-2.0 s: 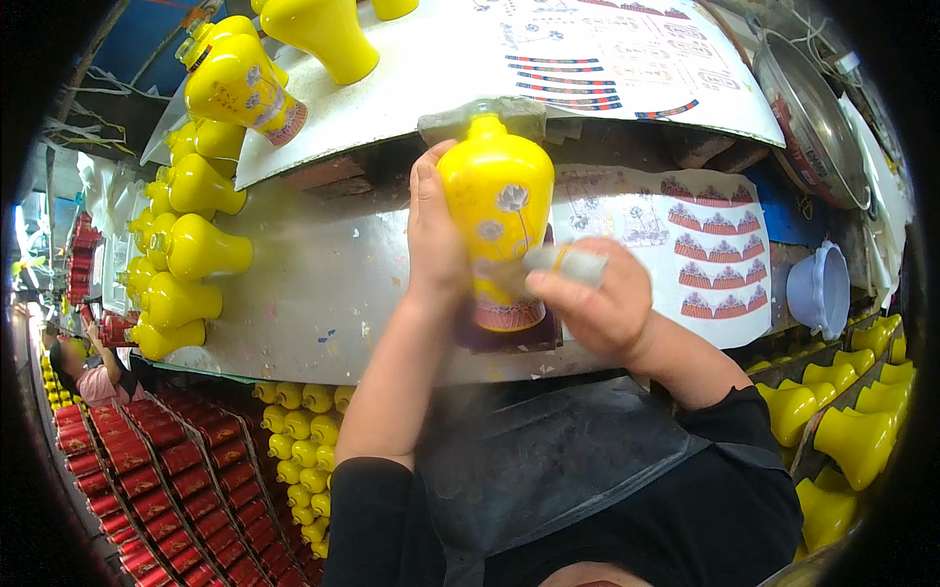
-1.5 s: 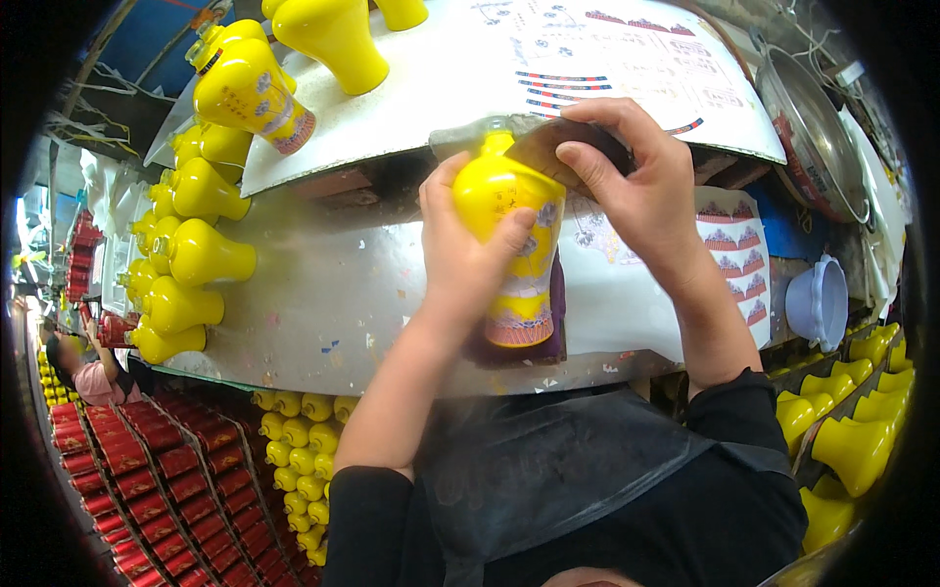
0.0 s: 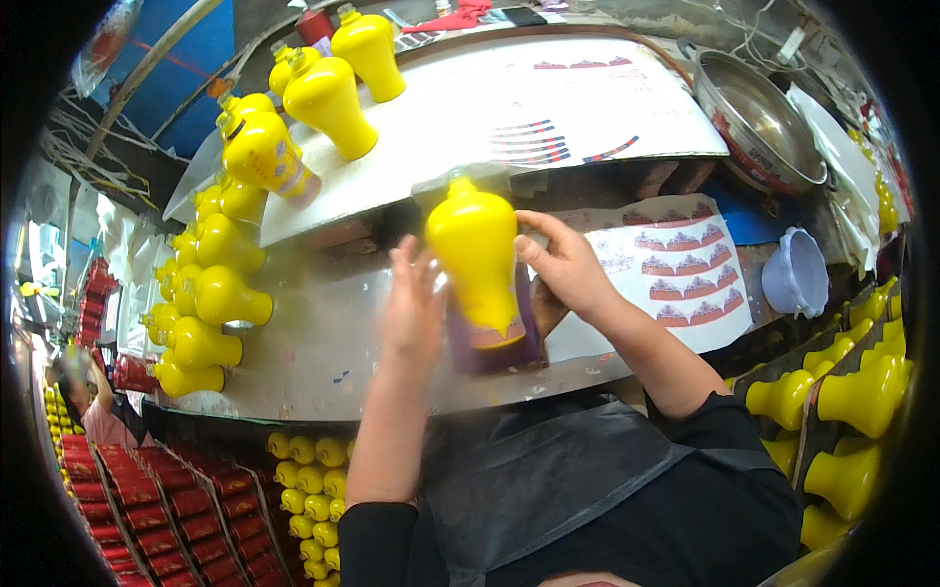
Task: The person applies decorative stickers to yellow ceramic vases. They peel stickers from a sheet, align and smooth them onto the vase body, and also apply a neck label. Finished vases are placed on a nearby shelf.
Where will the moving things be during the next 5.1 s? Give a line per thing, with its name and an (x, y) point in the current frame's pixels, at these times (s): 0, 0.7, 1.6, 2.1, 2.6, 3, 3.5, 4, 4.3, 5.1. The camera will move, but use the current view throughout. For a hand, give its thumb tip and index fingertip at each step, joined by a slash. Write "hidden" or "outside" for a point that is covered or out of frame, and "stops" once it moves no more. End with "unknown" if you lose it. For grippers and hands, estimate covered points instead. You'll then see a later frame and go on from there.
decorated yellow vase: (477, 257) (473, 264) (483, 262) (478, 254) (479, 262) (479, 262) (479, 262) (479, 262) (484, 272) (490, 274)
brown scraper: (548, 305) (643, 227) (638, 210) (609, 240) (545, 232) (538, 239) (548, 236) (538, 250) (552, 267) (561, 263)
narrow red and blue sticker strip: (613, 151) (611, 153) (604, 155) (512, 193) (442, 180) (448, 183) (449, 181) (453, 194) (452, 203) (461, 207)
left hand: (394, 247)/(426, 233) (470, 269)/(435, 237) (444, 243)/(437, 220) (449, 212)/(457, 183) (439, 195)/(445, 207) (432, 182)/(438, 179) (452, 197)/(451, 207) (446, 202)/(445, 210) (447, 217)/(444, 218) (454, 215)/(453, 218)
right hand: (517, 237)/(516, 215) (644, 172)/(637, 147) (629, 157)/(624, 169) (540, 187)/(548, 200) (492, 182)/(498, 190) (492, 185)/(500, 196) (486, 183)/(495, 190) (493, 196)/(503, 202) (498, 209)/(506, 209) (503, 211)/(513, 212)

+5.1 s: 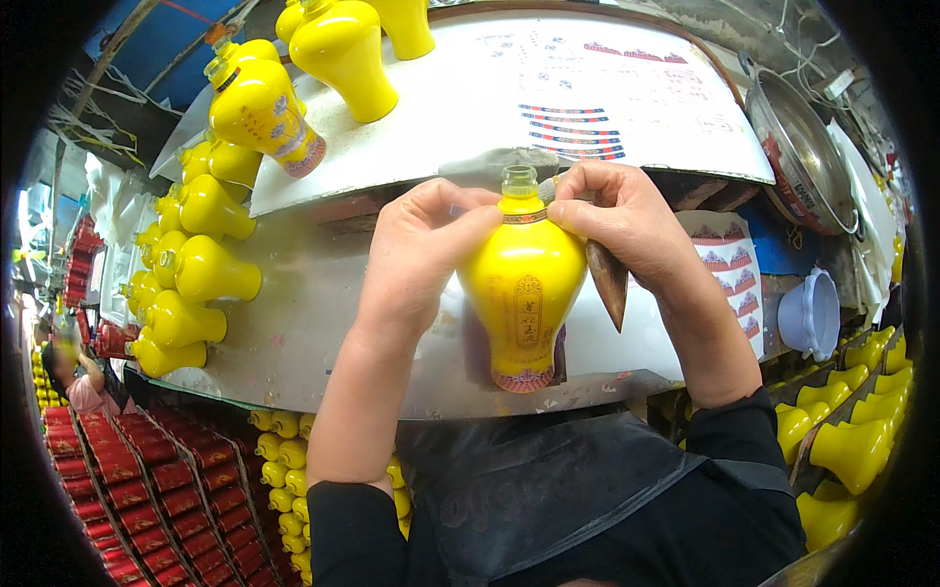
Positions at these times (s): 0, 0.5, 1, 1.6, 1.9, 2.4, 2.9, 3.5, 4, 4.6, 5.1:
decorated yellow vase: (523, 282) (529, 288) (523, 296) (520, 294) (521, 294) (520, 296) (521, 299) (518, 301) (524, 303) (524, 308) (528, 313)
brown scraper: (608, 283) (612, 289) (607, 304) (605, 310) (605, 286) (606, 300) (613, 313) (604, 308) (620, 306) (624, 319) (625, 330)
narrow red and blue sticker strip: (524, 217) (534, 230) (526, 240) (521, 235) (525, 236) (519, 241) (523, 245) (518, 252) (523, 253) (522, 268) (527, 274)
left hand: (493, 211)/(490, 213) (506, 229)/(493, 226) (500, 240)/(484, 238) (493, 234)/(478, 235) (493, 237)/(479, 235) (491, 241)/(477, 238) (493, 243)/(477, 240) (491, 250)/(480, 248) (490, 247)/(484, 250) (489, 257)/(489, 252) (491, 254)/(494, 249)
right hand: (550, 212)/(560, 213) (548, 198)/(541, 206) (539, 214)/(526, 212) (553, 226)/(548, 229) (540, 196)/(528, 200) (538, 222)/(526, 216) (558, 235)/(561, 237) (527, 232)/(525, 217) (550, 241)/(529, 223) (544, 267)/(524, 239) (553, 271)/(529, 240)

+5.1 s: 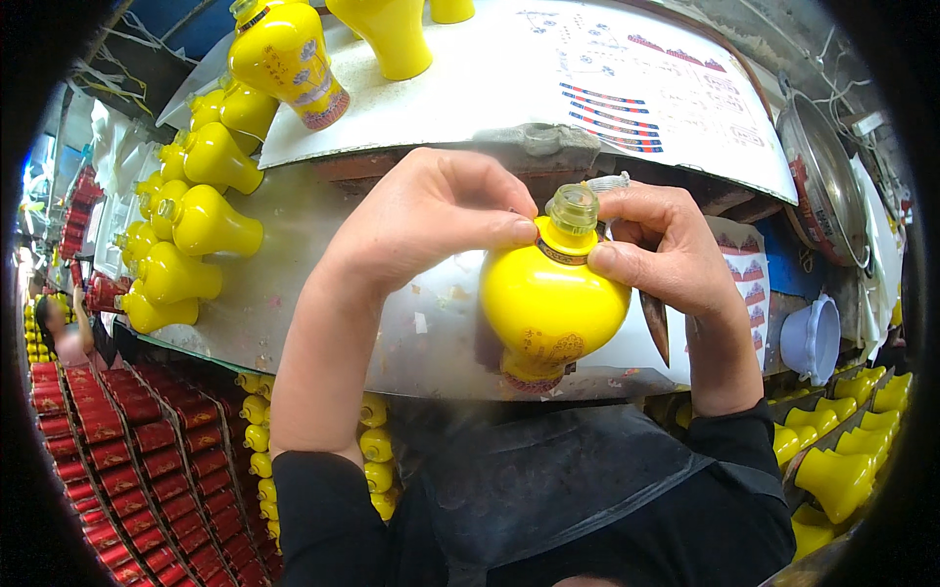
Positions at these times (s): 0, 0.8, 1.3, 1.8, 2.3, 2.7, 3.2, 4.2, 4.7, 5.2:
decorated yellow vase: (554, 296) (557, 297) (555, 301) (548, 304) (478, 374) (373, 388) (369, 384) stops
brown scraper: (655, 326) (657, 331) (653, 336) (636, 339) (600, 424) (467, 421) (457, 417) (451, 428) (452, 429) (434, 428)
narrow red and blue sticker strip: (561, 255) (570, 261) (567, 260) (561, 252) (489, 353) (380, 370) (371, 374) stops
left hand: (528, 229)/(529, 224) (544, 204)/(544, 198) (525, 249)/(542, 230) (562, 220)/(548, 188) (448, 333)/(428, 290) (358, 374)/(348, 363) (361, 378)/(342, 369) (366, 375)/(328, 351) (358, 384)/(329, 356) (352, 378)/(325, 351)
right hand: (592, 256)/(565, 220) (599, 266)/(577, 224) (594, 265)/(577, 222) (570, 256)/(570, 212) (528, 350)/(542, 323) (409, 352)/(415, 340) (406, 345)/(405, 336) (410, 363)/(386, 349) (410, 363)/(384, 349) (392, 373)/(388, 364)

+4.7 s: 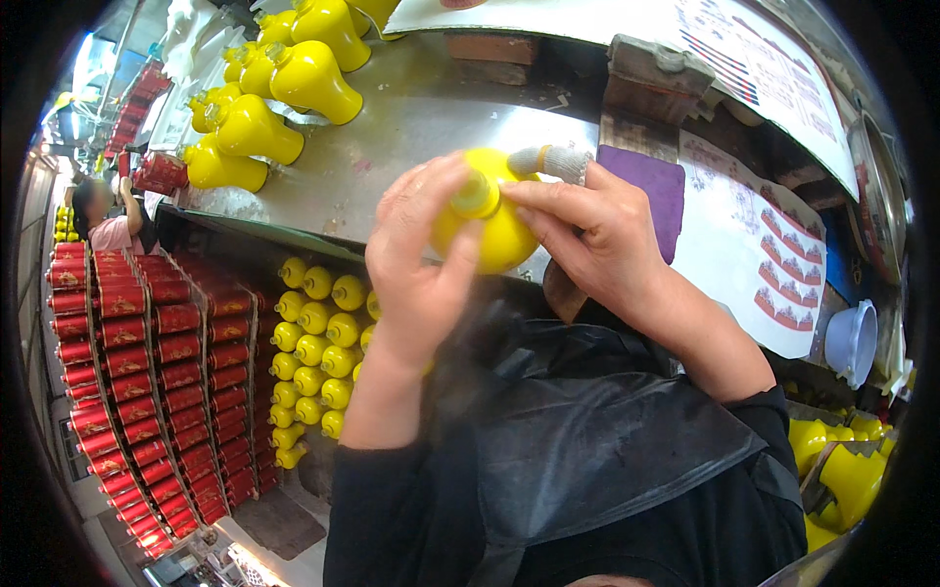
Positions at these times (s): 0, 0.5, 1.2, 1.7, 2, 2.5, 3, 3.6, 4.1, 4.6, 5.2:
decorated yellow vase: (489, 216) (484, 215) (485, 221) (428, 202) (439, 221) (479, 201) (519, 195) (485, 187) (498, 194) (497, 196) (509, 191)
brown scraper: (562, 292) (550, 280) (569, 277) (513, 310) (517, 279) (549, 290) (588, 240) (554, 316) (581, 280) (594, 215) (551, 312)
narrow red and blue sticker strip: (496, 205) (496, 204) (439, 188) (402, 178) (415, 191) hidden hidden hidden (497, 172) (490, 191) (501, 184)
left hand: (474, 221)/(462, 170) (466, 217)/(458, 166) (474, 198)/(465, 173) (385, 157)/(373, 154) (400, 172)/(388, 163) (463, 173)/(449, 160) (514, 160)/(490, 150) (475, 153)/(461, 139) (484, 176)/(462, 131) (508, 189)/(448, 118) (490, 192)/(481, 140)
right hand: (533, 212)/(514, 187) (518, 212)/(519, 197) (517, 202)/(516, 180) (472, 225)/(432, 196) (478, 189)/(438, 164) (523, 193)/(499, 166) (543, 156)/(526, 109) (547, 214)/(517, 159) (548, 195)/(523, 142) (492, 129)/(474, 120) (541, 231)/(516, 206)

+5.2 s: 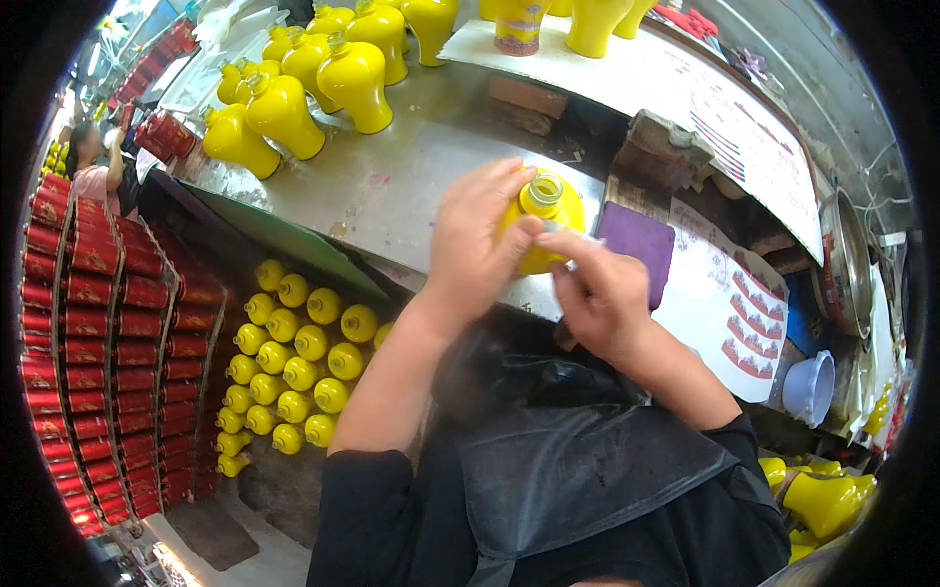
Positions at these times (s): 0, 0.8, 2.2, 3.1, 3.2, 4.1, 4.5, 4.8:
decorated yellow vase: (543, 223) (546, 220) (280, 464) (324, 458) (323, 459) hidden hidden hidden
plain yellow vase: (357, 84) (357, 84) (357, 84) (357, 84) (357, 84) (371, 81) (475, 110) (638, 218)
brown scraper: (566, 333) (623, 272) (588, 194) hidden hidden (652, 338) (657, 339) (666, 311)
left hand: (531, 220)/(524, 175) (547, 232)/(547, 171) (252, 477)/(259, 480) (315, 462)/(320, 458) (313, 461)/(318, 458) (365, 53)/(344, 36) (474, 67)/(460, 41) (664, 129)/(656, 117)
right hand: (564, 262)/(550, 236) (595, 190)/(576, 181) (518, 129)/(511, 130) (685, 144)/(685, 149) (680, 146)/(681, 152) (616, 269)/(603, 279) (633, 265)/(626, 260) (651, 247)/(683, 189)

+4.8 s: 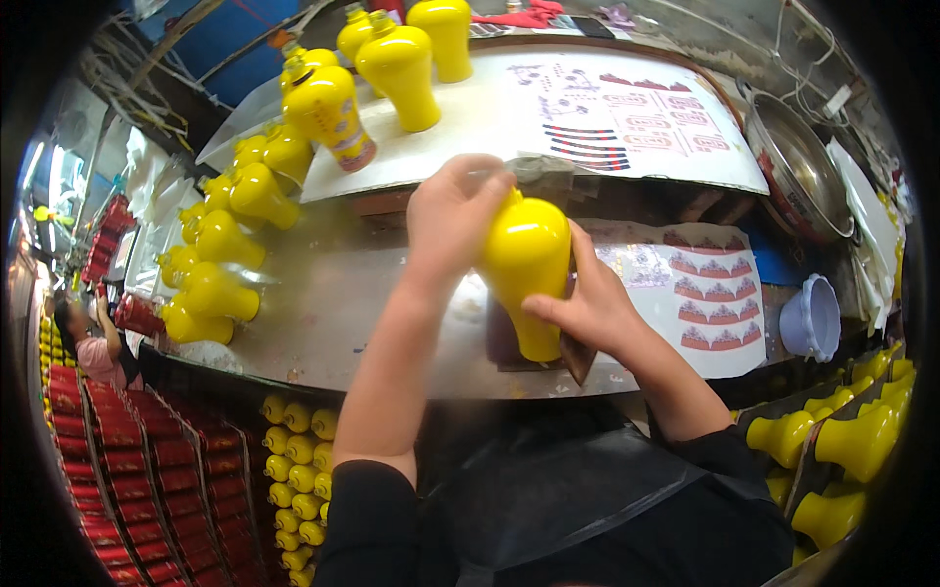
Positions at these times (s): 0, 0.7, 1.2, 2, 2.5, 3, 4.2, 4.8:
plain yellow vase: (527, 270) (534, 257) (534, 257) (513, 247) (514, 246) (518, 244) (530, 245) (530, 245)
brown scraper: (577, 357) (583, 338) (578, 339) hidden hidden hidden (647, 430) (651, 379)
wide pink patterned sticker: (720, 339) (720, 339) (720, 339) (720, 339) (720, 339) (732, 344) (611, 344) (521, 330)
left hand: (501, 179)/(494, 167) (533, 269)/(508, 229) (536, 270)/(511, 223) (511, 281)/(478, 240) (516, 305)/(487, 260) (518, 307)/(488, 260) (602, 345)/(601, 332) (482, 323)/(469, 303)
right hand: (532, 306)/(559, 219) (561, 277)/(584, 215) (559, 275)/(582, 215) (677, 376)/(679, 357) (695, 384)/(698, 351) (694, 388)/(699, 361) (637, 365)/(637, 306) (588, 327)/(592, 334)

